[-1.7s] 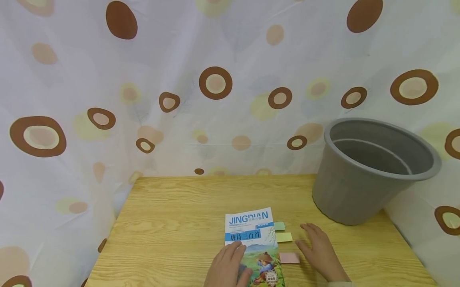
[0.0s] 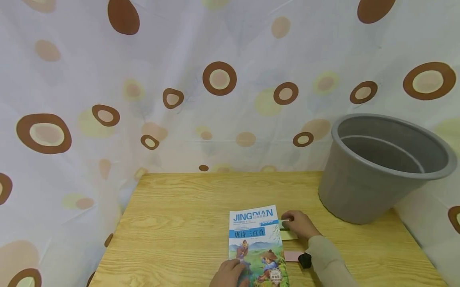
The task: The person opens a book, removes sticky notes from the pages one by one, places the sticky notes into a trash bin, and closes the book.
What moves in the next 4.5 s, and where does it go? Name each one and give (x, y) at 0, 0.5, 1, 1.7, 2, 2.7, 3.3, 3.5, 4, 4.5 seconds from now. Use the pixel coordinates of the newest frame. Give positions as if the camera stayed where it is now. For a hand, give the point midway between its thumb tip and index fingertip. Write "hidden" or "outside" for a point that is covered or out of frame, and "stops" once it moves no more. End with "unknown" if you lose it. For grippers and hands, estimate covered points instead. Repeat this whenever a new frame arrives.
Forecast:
narrow green sticky tab: (283, 224) (282, 224) (281, 224) (282, 225) (281, 224) (275, 219) stops
left hand: (253, 268) (253, 268) (253, 269) (255, 263) (261, 246) (273, 224) (269, 225) (268, 226) (265, 228) (245, 218)
right hand: (285, 217) (283, 219) (282, 218) (282, 217) (280, 215) (273, 212) (270, 214) (276, 213) (281, 216) (279, 208)

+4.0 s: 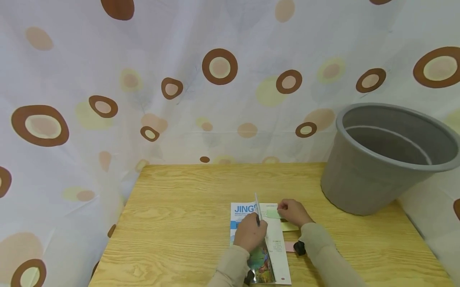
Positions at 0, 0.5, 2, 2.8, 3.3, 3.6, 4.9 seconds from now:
paperback book with blue and white cover: (259, 242) (257, 241) (244, 241) (247, 247) stops
narrow green sticky tab: (273, 213) (274, 214) (283, 219) stops
left hand: (266, 220) (247, 211) (244, 219) (244, 231) (246, 233) (247, 230) (249, 228)
right hand: (282, 208) (281, 200) (231, 255) (233, 270) (232, 267) (234, 267) (244, 257)

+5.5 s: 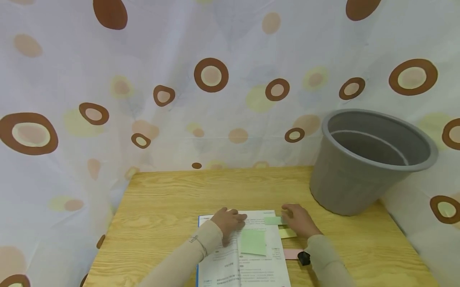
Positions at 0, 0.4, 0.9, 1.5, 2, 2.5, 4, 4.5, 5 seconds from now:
narrow green sticky tab: (274, 221) (275, 220) (276, 219) (277, 218) (277, 219) (281, 215) (372, 133) (371, 137) (371, 137)
right hand: (284, 209) (282, 214) (282, 216) (283, 216) (283, 216) (290, 210) (389, 134) stops

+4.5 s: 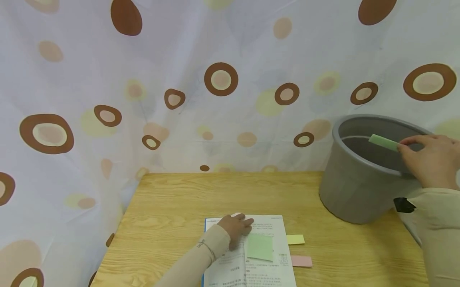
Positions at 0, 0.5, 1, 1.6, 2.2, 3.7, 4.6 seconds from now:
right hand: (405, 144) (405, 143) (403, 143) (399, 140) (378, 142) (278, 219) (261, 243)

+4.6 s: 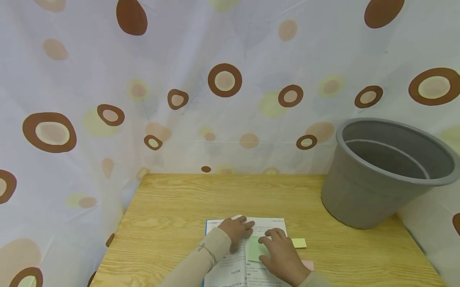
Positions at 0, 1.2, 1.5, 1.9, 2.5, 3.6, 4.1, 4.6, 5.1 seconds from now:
square green sticky note: (259, 250) (260, 250) (260, 250) (259, 250) (267, 265) (277, 234) (361, 172) (413, 151) (399, 153)
right hand: (263, 246) (268, 246) (268, 245) (267, 244) (268, 248) (288, 219) (384, 164) (437, 151) (417, 154)

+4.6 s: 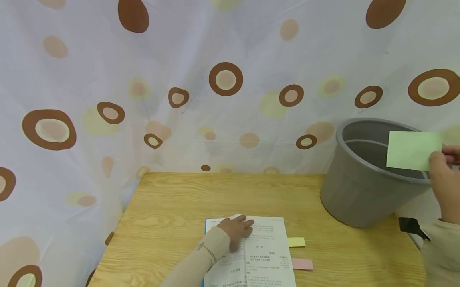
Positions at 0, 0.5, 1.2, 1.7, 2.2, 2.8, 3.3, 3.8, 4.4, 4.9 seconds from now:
square green sticky note: (413, 151) (398, 153) (389, 167) hidden hidden hidden hidden hidden hidden hidden
right hand: (437, 152) (417, 154) (405, 158) (411, 157) (404, 163) (305, 224) (290, 235) (286, 238) (287, 236) (280, 238)

